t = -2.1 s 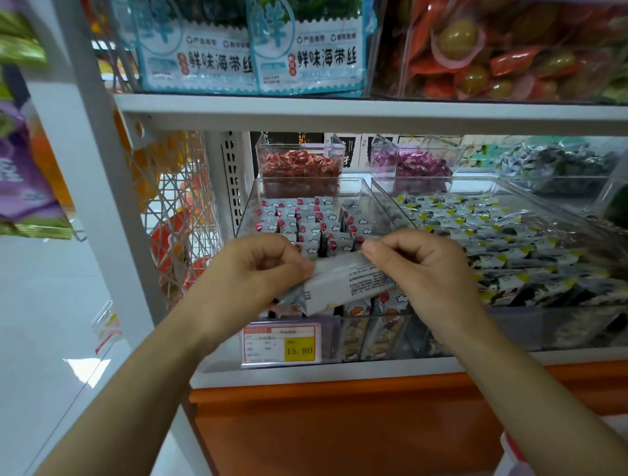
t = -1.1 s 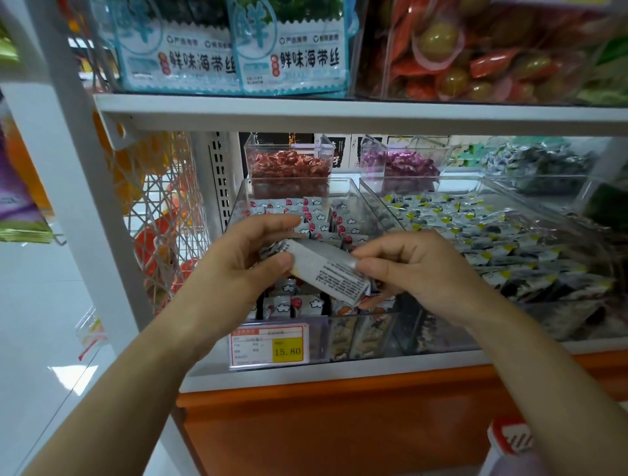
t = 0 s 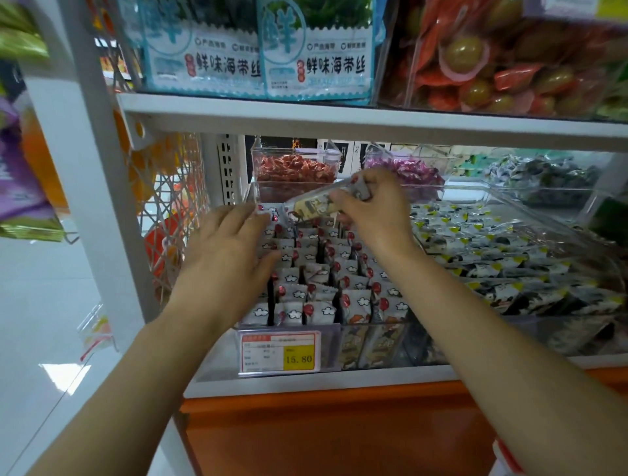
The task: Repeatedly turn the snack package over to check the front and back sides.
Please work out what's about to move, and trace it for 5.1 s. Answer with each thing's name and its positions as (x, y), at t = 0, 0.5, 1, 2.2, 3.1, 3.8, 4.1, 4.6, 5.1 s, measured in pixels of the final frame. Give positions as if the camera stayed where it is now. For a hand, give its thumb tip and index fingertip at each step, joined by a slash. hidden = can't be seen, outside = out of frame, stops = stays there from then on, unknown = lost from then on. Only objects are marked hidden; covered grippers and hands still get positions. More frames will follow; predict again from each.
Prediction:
small white and yellow cartoon snack packet: (324, 201) (287, 221) hidden hidden hidden hidden hidden hidden hidden
small white and yellow cartoon snack packet: hidden hidden hidden (342, 239) (351, 232) (352, 264) (353, 269) (342, 280) (340, 263)
left hand: (277, 244)/(265, 202) (282, 251)/(260, 205) (281, 254)/(262, 206) (289, 238)/(300, 239) (308, 244)/(312, 243) (327, 274)/(327, 232) (316, 255)/(327, 247) (303, 268)/(316, 272) (319, 261)/(318, 227)
right hand: (332, 192)/(345, 186) (276, 222)/(280, 221) (278, 225)/(281, 222) (389, 249)/(374, 227) (397, 242)/(401, 231) (374, 240)/(373, 251) (371, 242)/(371, 252) (361, 251)/(359, 259) (365, 247)/(357, 257)

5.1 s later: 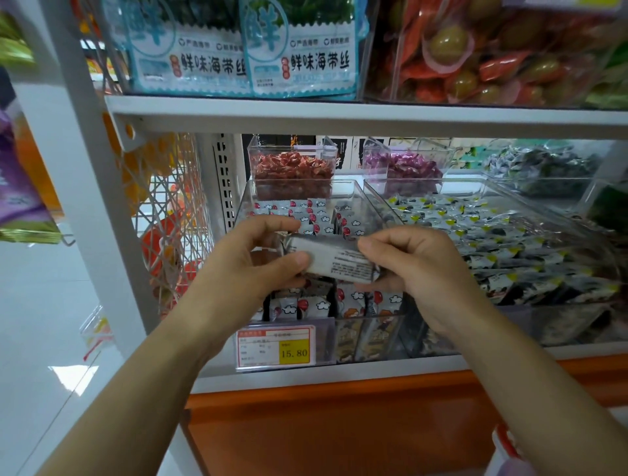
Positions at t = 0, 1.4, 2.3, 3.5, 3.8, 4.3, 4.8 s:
small white and yellow cartoon snack packet: (331, 258) (305, 219) hidden hidden hidden hidden hidden
left hand: (308, 257)/(307, 223) (265, 208)/(272, 217) (271, 244)/(254, 207) (307, 234)/(318, 244) (297, 230)/(314, 245) (305, 247)/(321, 243) (309, 253)/(314, 245)
right hand: (355, 241)/(347, 251) (337, 223)/(336, 189) (281, 188)/(274, 195) (409, 227)/(407, 233) (408, 232)/(400, 236) (413, 230)/(406, 230) (408, 231)/(401, 233)

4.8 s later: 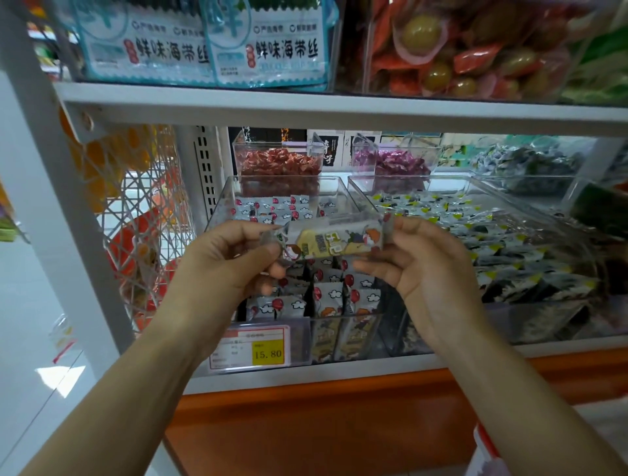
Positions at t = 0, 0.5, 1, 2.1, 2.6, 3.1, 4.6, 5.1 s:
small white and yellow cartoon snack packet: (329, 239) (347, 248) (346, 273) (331, 272) (325, 259) (307, 195) hidden hidden
small white and yellow cartoon snack packet: hidden hidden hidden hidden hidden hidden (260, 196) (313, 209)
left hand: (282, 251)/(287, 243) (295, 254)/(302, 233) (317, 256)/(324, 255) (306, 261)/(316, 231) (293, 244)/(306, 229) (255, 204)/(239, 169) (256, 236)/(244, 202) (257, 218)/(251, 187)
right hand: (385, 228)/(377, 230) (374, 233)/(357, 233) (364, 237)/(361, 257) (358, 262)/(351, 266) (355, 244)/(343, 251) (326, 187)/(331, 183) (262, 173)/(263, 174) (349, 178)/(351, 182)

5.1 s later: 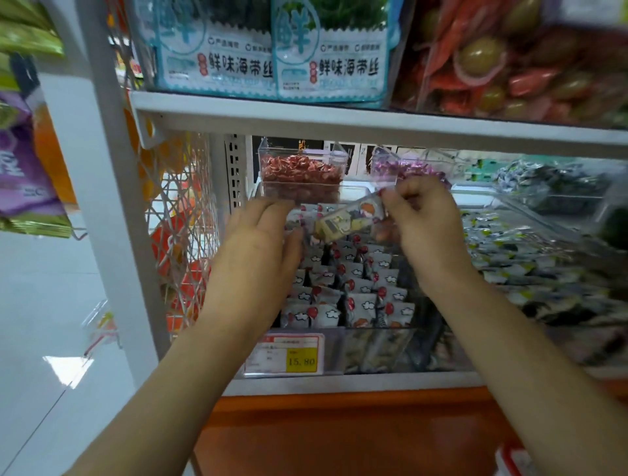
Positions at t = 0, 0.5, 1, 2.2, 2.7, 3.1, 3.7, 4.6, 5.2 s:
small white and yellow cartoon snack packet: (349, 219) (358, 239) (375, 235) (379, 262) (362, 287) (370, 278) (376, 273) (361, 194) (317, 180)
left hand: (297, 225)/(290, 194) (305, 223)/(314, 250) (325, 248)/(337, 251) (357, 275)/(360, 230) (350, 267)/(327, 284) (355, 269)/(345, 267) (346, 259)/(354, 231) (317, 210)/(316, 200) (317, 221)/(302, 218)
right hand: (386, 190)/(389, 194) (408, 242)/(397, 227) (429, 236)/(432, 231) (406, 240)/(407, 254) (384, 255)/(386, 266) (389, 247)/(389, 260) (415, 260)/(404, 266) (374, 181)/(383, 189) (330, 161)/(333, 164)

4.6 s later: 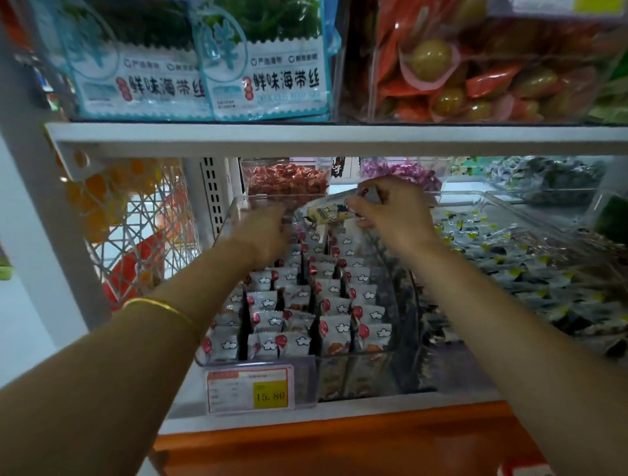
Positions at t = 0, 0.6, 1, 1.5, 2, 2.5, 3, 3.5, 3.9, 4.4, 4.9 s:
small white and yellow cartoon snack packet: (336, 207) (292, 194) (268, 206) hidden hidden hidden hidden hidden hidden hidden hidden
small white and yellow cartoon snack packet: hidden hidden hidden hidden hidden (318, 303) (323, 268) (327, 267) (350, 269) (330, 280) (342, 300)
left hand: (293, 226)/(293, 214) (296, 236)/(282, 232) (290, 248)/(277, 223) (259, 249)/(243, 220) (268, 296)/(265, 258) (265, 284)/(263, 250) (261, 261)/(284, 282) (269, 279)/(279, 283) (292, 304)/(309, 270) (292, 306)/(294, 246) (308, 316)/(322, 270)
right hand: (348, 193)/(360, 200) (303, 173)/(308, 176) (266, 202)/(269, 196) (283, 195)/(274, 191) (288, 306)/(284, 303) (344, 255)/(343, 264) (382, 262)/(376, 266) (387, 270)/(386, 248) (404, 259)/(398, 249) (369, 270)/(367, 249) (373, 270)/(381, 285)

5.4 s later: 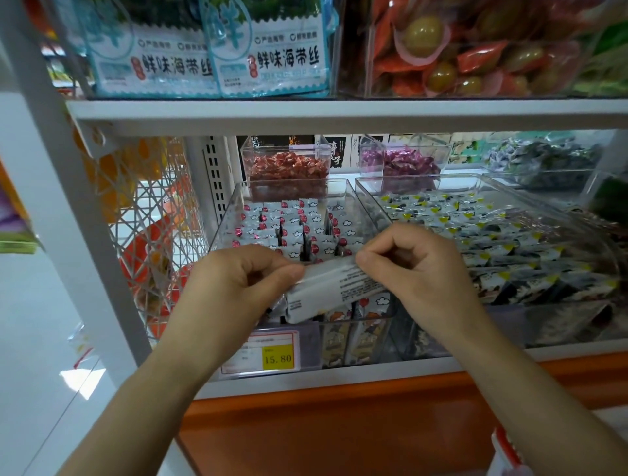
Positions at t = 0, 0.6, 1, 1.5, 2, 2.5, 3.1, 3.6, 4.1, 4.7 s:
small white and yellow cartoon snack packet: (332, 288) (341, 282) (324, 257) (354, 256) (307, 293) hidden hidden hidden hidden hidden
small white and yellow cartoon snack packet: hidden hidden hidden hidden hidden hidden (333, 247) (327, 245) (326, 236) (321, 241)
left hand: (302, 265)/(303, 283) (316, 281)/(323, 255) (291, 255)/(302, 243) (281, 304)/(307, 288) (282, 294)/(300, 263) (256, 282)/(291, 249) (282, 266)/(285, 213) (277, 246)/(287, 253) (275, 264)/(279, 225) (286, 263)/(293, 230)
right hand: (354, 255)/(359, 265) (368, 258)/(371, 269) (364, 270)/(350, 232) (384, 228)/(372, 233) (289, 309)/(310, 288) (308, 256)/(291, 260) (363, 210)/(360, 213) (380, 232)/(367, 226) (379, 244)/(374, 222) (375, 238)/(368, 232)

